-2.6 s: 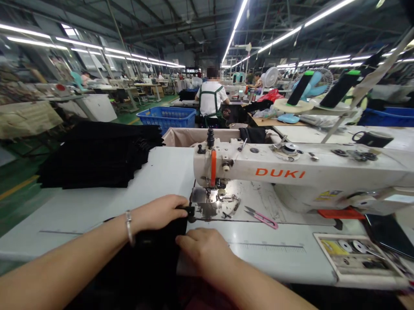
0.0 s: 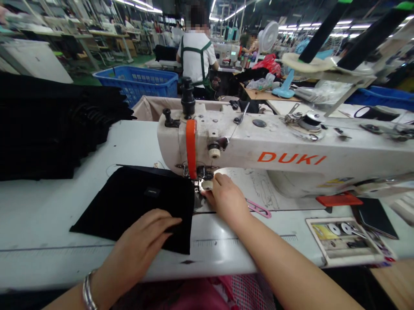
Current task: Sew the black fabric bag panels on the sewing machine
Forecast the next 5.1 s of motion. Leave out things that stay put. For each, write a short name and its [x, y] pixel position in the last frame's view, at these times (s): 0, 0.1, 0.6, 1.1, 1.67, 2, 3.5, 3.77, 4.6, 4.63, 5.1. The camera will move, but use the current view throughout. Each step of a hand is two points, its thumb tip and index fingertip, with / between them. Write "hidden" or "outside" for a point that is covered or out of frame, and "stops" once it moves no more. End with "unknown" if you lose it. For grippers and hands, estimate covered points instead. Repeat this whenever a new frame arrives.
black fabric bag panel with zipper: [139, 205] [140, 206] [141, 206] [142, 206] [143, 196] [143, 195] [146, 195] [147, 197] [146, 196] [146, 195] [145, 188]
left hand: [165, 230]/[179, 221] [161, 217]/[165, 211] [157, 223]/[167, 214] [168, 242]/[195, 222] [171, 229]/[199, 206] [176, 226]/[198, 208] [178, 231]/[191, 231] [176, 240]/[195, 236] [182, 239]/[197, 236] [182, 239]/[197, 237] [180, 226]/[193, 229]
right hand: [207, 190]/[209, 190] [203, 209]/[208, 209] [191, 253]/[192, 256] [193, 253]/[192, 262] [191, 240]/[190, 244] [192, 238]/[191, 245] [196, 241]/[193, 244] [201, 248]/[193, 247] [202, 247]/[195, 247] [201, 247]/[195, 247] [196, 241]/[188, 232]

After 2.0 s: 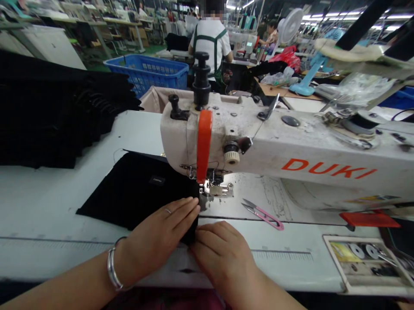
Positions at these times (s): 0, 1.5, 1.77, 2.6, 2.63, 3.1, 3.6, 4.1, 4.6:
black fabric bag panel with zipper: [144, 193] [146, 193] [148, 195] [146, 194] [146, 194] [146, 186] [147, 167] [147, 155] [144, 153]
left hand: [177, 228]/[202, 211] [179, 236]/[193, 236] [176, 245]/[196, 243] [183, 246]/[199, 243] [182, 246]/[199, 244] [181, 231]/[195, 235] [185, 196]/[197, 200] [194, 183]/[198, 176] [188, 179]/[194, 183]
right hand: [194, 246]/[192, 252] [198, 250]/[194, 251] [203, 258]/[194, 254] [203, 256]/[196, 255] [203, 256]/[196, 255] [198, 248]/[189, 238] [201, 218]/[196, 210] [204, 205]/[199, 196] [206, 203]/[203, 202]

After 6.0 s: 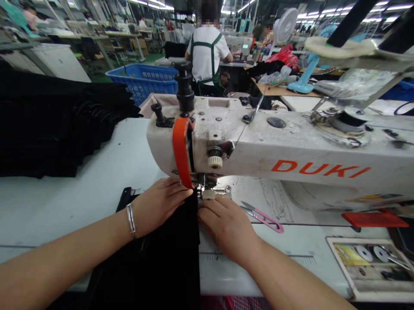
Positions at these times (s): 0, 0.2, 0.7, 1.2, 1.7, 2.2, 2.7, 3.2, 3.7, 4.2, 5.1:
black fabric bag panel with zipper: [155, 250] [151, 253] [146, 248] [150, 246] [143, 250] [143, 255] [148, 252] [150, 250] [149, 246] [151, 219] [159, 176]
left hand: [183, 201]/[196, 195] [178, 212]/[201, 211] [175, 203]/[192, 206] [182, 204]/[201, 200] [119, 217]/[122, 203] outside/[166, 305] outside outside outside [172, 295]/[190, 281] [183, 207]/[194, 208]
right hand: [200, 216]/[198, 216] [197, 224]/[200, 230] [199, 228]/[192, 225] [203, 223]/[194, 216] [189, 223]/[194, 210] outside outside outside outside [191, 294]/[184, 284] [198, 226]/[192, 215]

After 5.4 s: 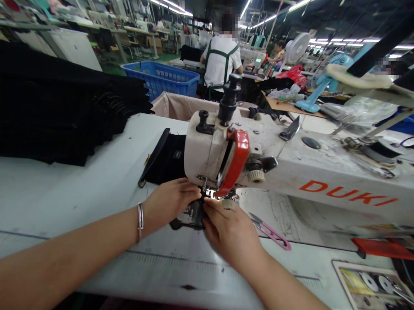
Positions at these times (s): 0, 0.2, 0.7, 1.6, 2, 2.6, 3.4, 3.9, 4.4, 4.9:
black fabric bag panel with zipper: [168, 164] [168, 159] [166, 158] [145, 255] [148, 245] [147, 239] [156, 180] [160, 161] [153, 178] [154, 176]
left hand: [195, 194]/[201, 200] [194, 188]/[204, 190] [194, 186]/[200, 189] [188, 222]/[203, 212] [186, 227]/[203, 211] [189, 276]/[207, 255] [195, 215]/[203, 203] [189, 202]/[197, 197] [197, 205]/[202, 207] [198, 207]/[203, 208]
right hand: [208, 217]/[202, 206] [207, 215]/[201, 207] [210, 214]/[203, 214] [209, 223]/[202, 223] [214, 252]/[208, 260] [220, 233]/[202, 230] [215, 222]/[202, 204] [224, 202]/[224, 206] [213, 209]/[212, 206] [212, 211]/[208, 212]

